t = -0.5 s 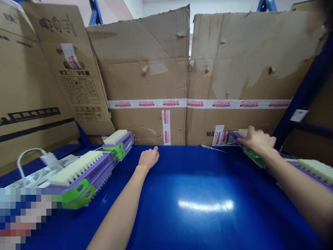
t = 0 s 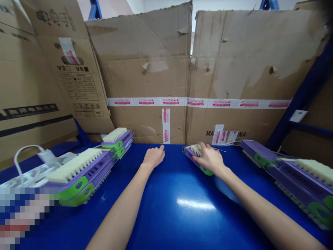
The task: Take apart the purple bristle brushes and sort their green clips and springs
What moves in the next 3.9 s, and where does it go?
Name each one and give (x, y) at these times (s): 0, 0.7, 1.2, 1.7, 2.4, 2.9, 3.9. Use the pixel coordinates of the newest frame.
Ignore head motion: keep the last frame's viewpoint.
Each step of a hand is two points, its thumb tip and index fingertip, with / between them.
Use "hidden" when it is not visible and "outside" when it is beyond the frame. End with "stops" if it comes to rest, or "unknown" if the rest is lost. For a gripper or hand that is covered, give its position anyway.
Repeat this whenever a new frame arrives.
purple bristle brush: (199, 158) (184, 161) (175, 154) stops
clear plastic cap: (186, 150) (193, 154) (190, 155) stops
green U-shaped clip: (207, 170) (176, 177) hidden hidden hidden hidden hidden
left hand: (163, 151)/(162, 149) (193, 163)/(188, 154) (177, 161)/(172, 145) stops
right hand: (195, 154)/(199, 144) (197, 148)/(196, 144) (185, 161)/(188, 146) (185, 164)/(187, 146) stops

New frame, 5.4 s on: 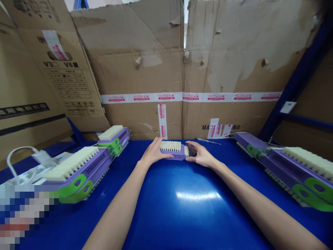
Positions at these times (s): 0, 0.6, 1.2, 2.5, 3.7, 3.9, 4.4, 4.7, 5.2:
purple bristle brush: (170, 150) (168, 149) (169, 149) (166, 147) (167, 145) (167, 145) (167, 146) stops
small screwdriver: (208, 141) (208, 141) (208, 141) (210, 141) (209, 140) (208, 139) (195, 143) (193, 144) (191, 147)
small white brush head: (186, 150) (183, 149) (183, 148) (180, 146) (180, 144) (181, 145) (181, 147) (179, 144) (179, 144)
left hand: (172, 156)/(166, 139) (170, 154)/(163, 139) (178, 157)/(172, 140) (174, 149)/(167, 137) (174, 151)/(167, 140) (175, 151)/(168, 140) (179, 151)/(170, 138) (179, 149)/(171, 137) (180, 144)/(178, 136)
right hand: (186, 159)/(185, 142) (189, 150)/(194, 141) (190, 148)/(197, 140) (215, 144)/(213, 138) (209, 144)/(210, 135) (207, 143)/(207, 134) (196, 145)/(193, 139) (193, 146)/(189, 144) (192, 149)/(187, 148)

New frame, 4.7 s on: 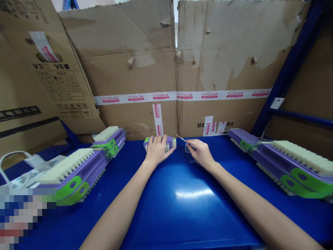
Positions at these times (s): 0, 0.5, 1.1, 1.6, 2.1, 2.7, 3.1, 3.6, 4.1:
small screwdriver: (187, 142) (185, 145) (186, 146) (185, 147) (183, 148) (198, 139) stops
left hand: (174, 147)/(166, 136) (175, 143)/(173, 135) (176, 144)/(175, 139) stops
right hand: (188, 144)/(184, 142) (186, 147)/(182, 146) (187, 146)/(183, 146) (185, 148)/(181, 144) (183, 151)/(181, 144) (197, 142)/(198, 134) (201, 144)/(201, 136) stops

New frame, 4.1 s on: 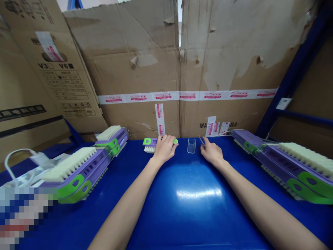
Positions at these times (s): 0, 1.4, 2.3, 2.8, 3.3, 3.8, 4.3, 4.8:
clear plastic cap: (191, 145) (191, 146) (187, 152) (187, 150) (212, 142) (216, 140) hidden hidden
small white brush head: (175, 142) (176, 142) (182, 150) (184, 151) (210, 142) (216, 139) hidden hidden
left hand: (177, 144)/(175, 140) (177, 145)/(177, 140) (184, 149)/(182, 145) (179, 145)/(177, 139) (170, 142)/(164, 139) (169, 142)/(164, 138) (169, 142)/(164, 138) (166, 145)/(164, 138)
right hand: (203, 145)/(203, 138) (189, 150)/(194, 135) (182, 159)/(183, 138) (184, 156)/(186, 135) (208, 143)/(215, 131) (215, 143)/(214, 141) (219, 143)/(221, 137) (219, 141)/(222, 138)

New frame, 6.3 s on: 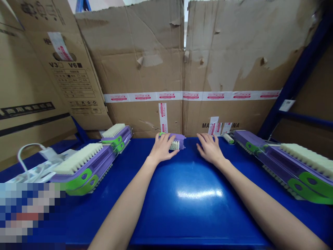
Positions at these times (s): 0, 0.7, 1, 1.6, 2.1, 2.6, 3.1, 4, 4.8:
purple bristle brush: (172, 142) (177, 142) (180, 143) (181, 144) (181, 143) (181, 142) (183, 144) stops
green U-shaped clip: (161, 135) (169, 137) (175, 141) (173, 144) (174, 148) hidden hidden (177, 139) (174, 145)
left hand: (178, 149)/(175, 136) (174, 146)/(171, 136) (178, 150)/(177, 137) (177, 146)/(174, 140) (177, 149)/(175, 135) (172, 150)/(178, 132) (175, 149)/(185, 133) (177, 152)/(178, 141) (176, 150)/(176, 139)
right hand: (199, 143)/(197, 135) (193, 146)/(192, 135) (191, 147)/(191, 134) (191, 147)/(188, 137) (192, 149)/(188, 138) (191, 149)/(188, 138) (194, 148)/(188, 134) stops

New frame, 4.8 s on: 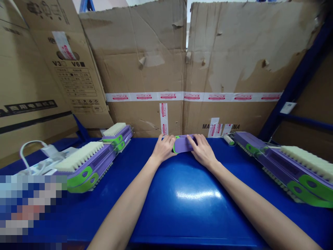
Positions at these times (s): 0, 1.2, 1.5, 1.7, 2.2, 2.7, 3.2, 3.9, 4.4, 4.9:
purple bristle brush: (185, 144) (188, 142) (189, 142) (189, 141) (188, 141) (183, 145) (185, 142) (180, 139) (180, 137) (180, 136)
green U-shaped clip: (174, 145) (158, 140) (158, 140) (163, 143) stops
small flat green lever: hidden hidden hidden hidden (169, 127) (167, 126) (177, 127) (187, 133) (191, 138) (190, 147)
left hand: (176, 150)/(176, 139) (178, 150)/(176, 139) (174, 144)/(176, 142) (168, 138)/(168, 135) (153, 129)/(153, 131) (149, 128)/(149, 131) (158, 129)/(157, 132) (166, 130)/(166, 135) (169, 133)/(168, 138) (170, 132)/(168, 138)
right hand: (194, 147)/(188, 135) (195, 148)/(190, 134) (195, 148)/(191, 134) (195, 148)/(191, 133) (195, 148)/(191, 134) (186, 153)/(186, 136) (187, 146)/(192, 131) (189, 147)/(190, 147) (191, 148)/(191, 142) (195, 148)/(190, 137)

